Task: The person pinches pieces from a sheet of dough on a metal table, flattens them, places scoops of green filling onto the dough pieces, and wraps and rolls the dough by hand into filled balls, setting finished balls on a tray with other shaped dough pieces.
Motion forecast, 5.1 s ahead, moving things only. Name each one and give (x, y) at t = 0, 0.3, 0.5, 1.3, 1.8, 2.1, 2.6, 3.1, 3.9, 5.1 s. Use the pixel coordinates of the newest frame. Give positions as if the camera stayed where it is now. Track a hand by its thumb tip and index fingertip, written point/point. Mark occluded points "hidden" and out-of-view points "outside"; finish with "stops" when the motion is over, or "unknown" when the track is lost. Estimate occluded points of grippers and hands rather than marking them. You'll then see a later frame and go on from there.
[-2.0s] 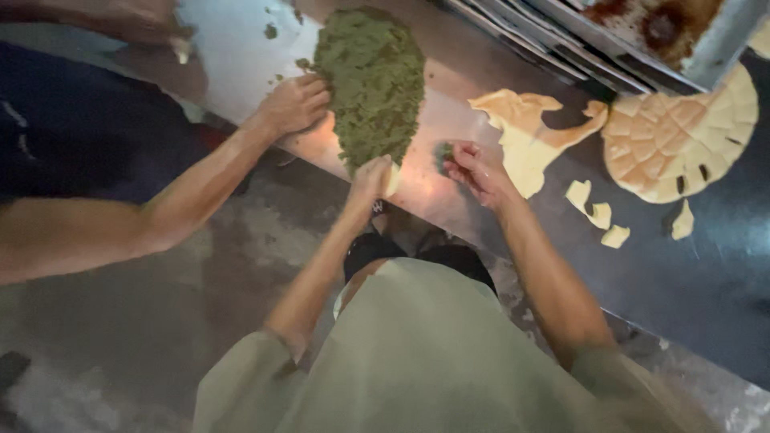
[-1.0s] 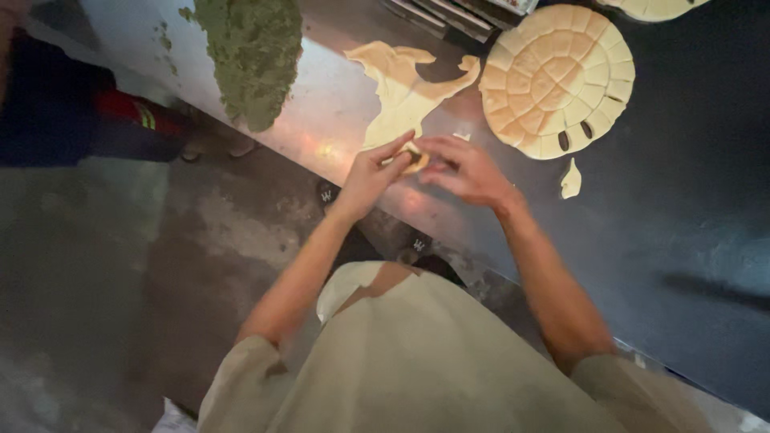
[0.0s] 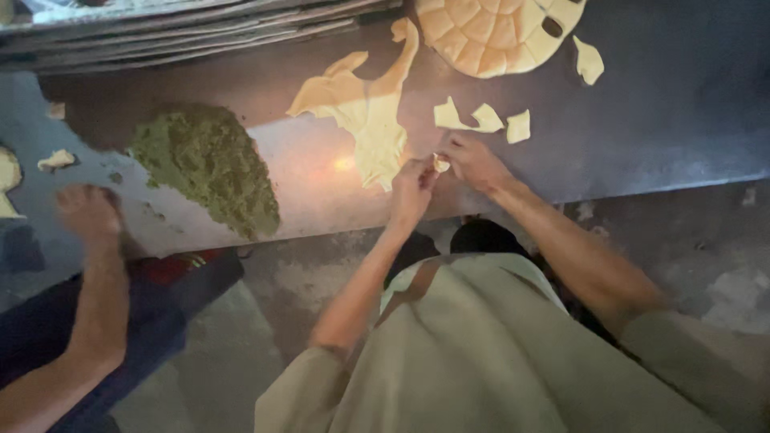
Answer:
small dough piece: (440, 164) (437, 162) (433, 157) (546, 124) (571, 127) (596, 137) (585, 125) (576, 113) (583, 116) outside
small dough piece: (449, 115) (449, 115) (449, 115) (449, 115) (449, 115) (461, 123) (403, 204) (382, 180) (370, 192) (294, 268)
left hand: (430, 173)/(431, 155) (431, 172)/(425, 150) (426, 176)/(409, 149) (426, 170)/(428, 161) (431, 127)/(432, 117) (458, 131)/(465, 111) (404, 205)/(399, 194) (365, 184)/(362, 161) (350, 192)/(352, 174) (279, 253)/(294, 253)
right hand: (449, 164)/(436, 154) (448, 166)/(438, 161) (455, 161)/(448, 156) (586, 132)/(574, 121) (586, 128)/(581, 124) (617, 124)/(615, 117) (562, 120)/(565, 107) (564, 121)/(567, 112) (594, 81)/(605, 74) unknown

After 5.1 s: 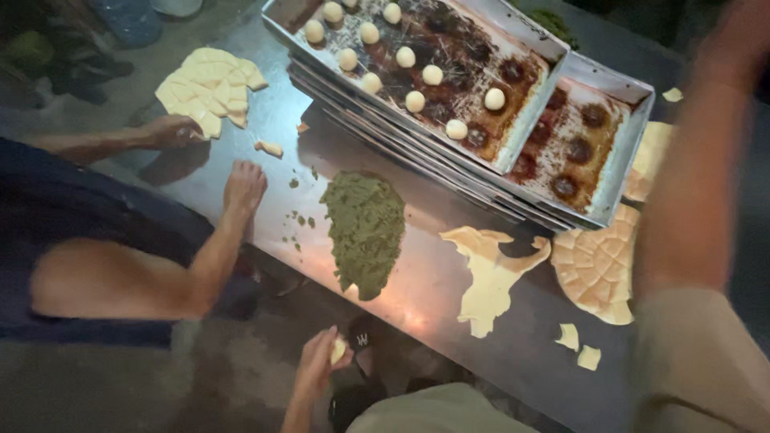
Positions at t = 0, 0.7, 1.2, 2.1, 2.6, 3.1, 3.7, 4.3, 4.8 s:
small dough piece: (338, 350) (383, 325) (349, 334) (352, 308) (367, 272) (481, 288) (517, 340) (508, 337) (631, 401)
pinch of green filling: hidden hidden hidden (412, 224) (409, 245) (482, 285) hidden hidden hidden
left hand: (332, 328)/(341, 336) (376, 293)/(379, 319) (342, 329)/(350, 323) (349, 280)/(353, 305) (366, 271)/(371, 267) (472, 294)/(477, 277) (499, 342)/(502, 323) (483, 337)/(496, 329) (472, 337)/(481, 321)

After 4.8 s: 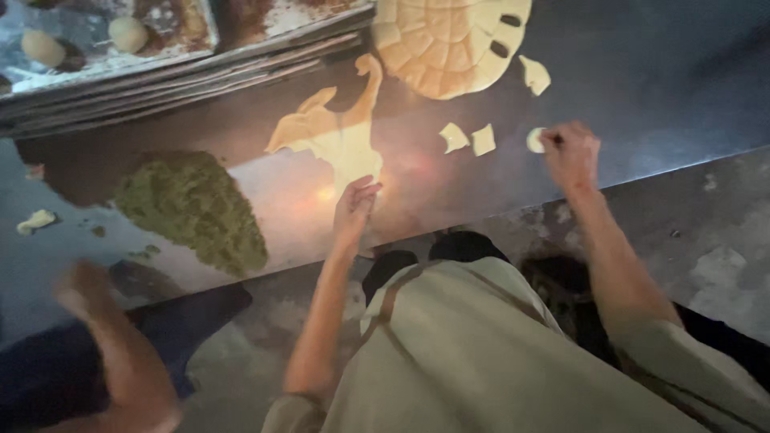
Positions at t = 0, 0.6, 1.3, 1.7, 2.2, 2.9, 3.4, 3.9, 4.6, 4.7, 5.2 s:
small dough piece: (537, 141) (535, 144) (549, 148) (541, 155) (508, 142) (507, 143) (513, 132) hidden hidden hidden hidden
small dough piece: (454, 137) (465, 145) (351, 226) (338, 228) (364, 210) (349, 186) (322, 215) (273, 298) (233, 266) (235, 267) (249, 275)
left hand: (373, 201)/(373, 178) (465, 154)/(463, 139) (357, 220)/(352, 217) (324, 224)/(330, 209) (341, 206)/(348, 188) (335, 182)/(334, 165) (325, 210)/(328, 195) (287, 284)/(278, 272) (234, 265)/(247, 248) (236, 260)/(246, 244) (252, 268)/(254, 255)
right hand: (534, 139)/(535, 137) (541, 139)/(542, 139) (567, 138)/(565, 130) (516, 154)/(520, 129) (511, 134)/(516, 130) (498, 132)/(504, 123) (497, 133)/(491, 112) unknown

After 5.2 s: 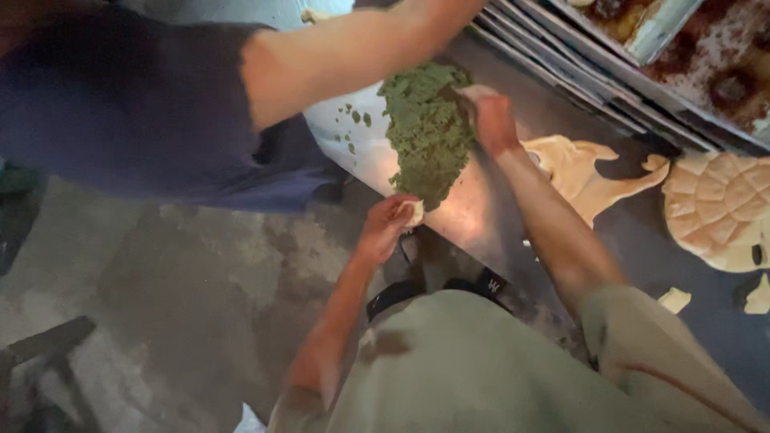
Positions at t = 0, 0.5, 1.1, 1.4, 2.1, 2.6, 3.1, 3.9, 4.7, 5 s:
small dough piece: (414, 213) (419, 212) (422, 170) (432, 176) (430, 161) (417, 149) (503, 167) (594, 265) (593, 262) (654, 293)
pinch of green filling: hidden hidden (479, 114) (479, 151) (477, 166) (466, 158) (508, 177) hidden hidden hidden
left hand: (412, 208)/(417, 200) (418, 185)/(423, 210) (415, 174)/(424, 165) (433, 173)/(433, 162) (417, 148)/(433, 152) (415, 149)/(423, 141) (495, 180)/(499, 156) (573, 274)/(585, 266) (591, 267)/(605, 246) (565, 260)/(577, 245)
right hand: (464, 101)/(458, 85) (468, 105)/(475, 90) (476, 106)/(478, 98) (482, 124)/(476, 125) (484, 163)/(483, 153) (467, 166)/(468, 150) (513, 184)/(521, 160) (598, 268)/(601, 256) (594, 271)/(594, 259) (660, 301)/(663, 298)

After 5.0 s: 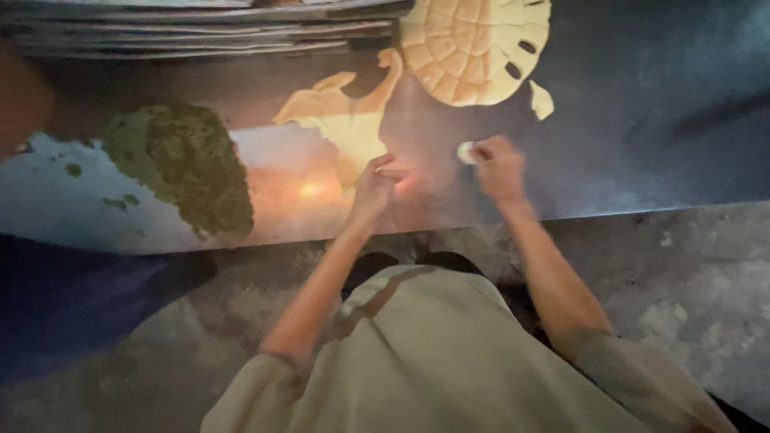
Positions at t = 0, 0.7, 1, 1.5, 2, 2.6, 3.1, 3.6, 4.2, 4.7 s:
small dough piece: (467, 153) (525, 164) (521, 164) (499, 174) (496, 157) (492, 136) (425, 99) outside hidden hidden
small dough piece: (478, 154) (475, 168) (383, 208) (308, 229) (302, 236) (307, 237) (298, 258) (242, 312) (330, 216) (366, 218)
pointed dough piece: (541, 101) (541, 101) (541, 101) (541, 101) (541, 101) (541, 101) (541, 101) (541, 101) (541, 101) (434, 129)
left hand: (391, 179)/(392, 159) (474, 169)/(481, 157) (387, 210)/(384, 198) (312, 228)/(309, 220) (305, 235)/(302, 226) (295, 244)/(298, 222) (280, 258)/(287, 244) (225, 301)/(241, 296) (314, 182)/(330, 207) (357, 216)/(360, 203)
right hand: (475, 155)/(475, 151) (537, 166)/(528, 160) (529, 165)/(525, 160) (514, 167)/(512, 162) (486, 155)/(492, 129) (476, 141)/(480, 134) (429, 109)/(418, 82) outside (554, 102)/(575, 94) (436, 119)/(440, 109)

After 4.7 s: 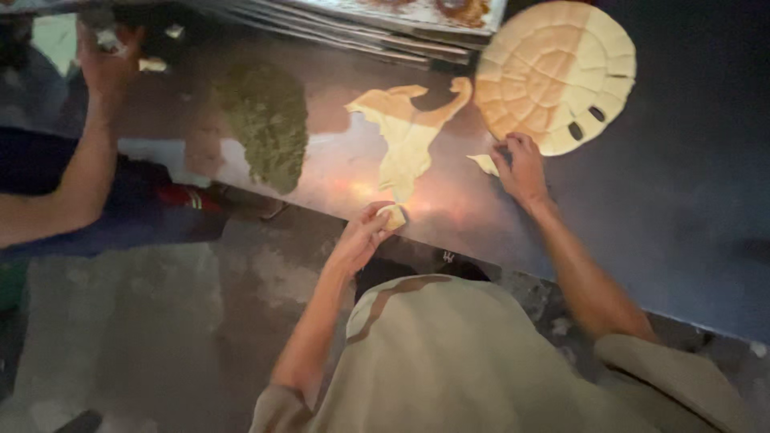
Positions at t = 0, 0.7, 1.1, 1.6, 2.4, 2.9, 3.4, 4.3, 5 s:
small dough piece: (392, 216) (295, 197) (244, 164) (244, 171) (259, 178) (258, 186) (308, 162) (336, 177) (335, 113)
pinch of green filling: hidden hidden hidden hidden (300, 86) (323, 106) (364, 149) (383, 149) (337, 123)
left hand: (386, 212)/(394, 204) (288, 167)/(300, 191) (230, 138)/(253, 156) (226, 148)/(250, 164) (244, 173)/(264, 172) (243, 168)/(258, 172) (304, 156)/(311, 152) (337, 179)/(335, 169) (323, 128)/(332, 106)
right hand: (491, 155)/(497, 147) (290, 93)/(287, 76) (278, 70)/(273, 58) (293, 81)/(287, 70) (304, 86)/(290, 75) (315, 109)/(321, 98) (353, 157)/(356, 146) (380, 153)/(376, 142) (344, 124)/(340, 99)

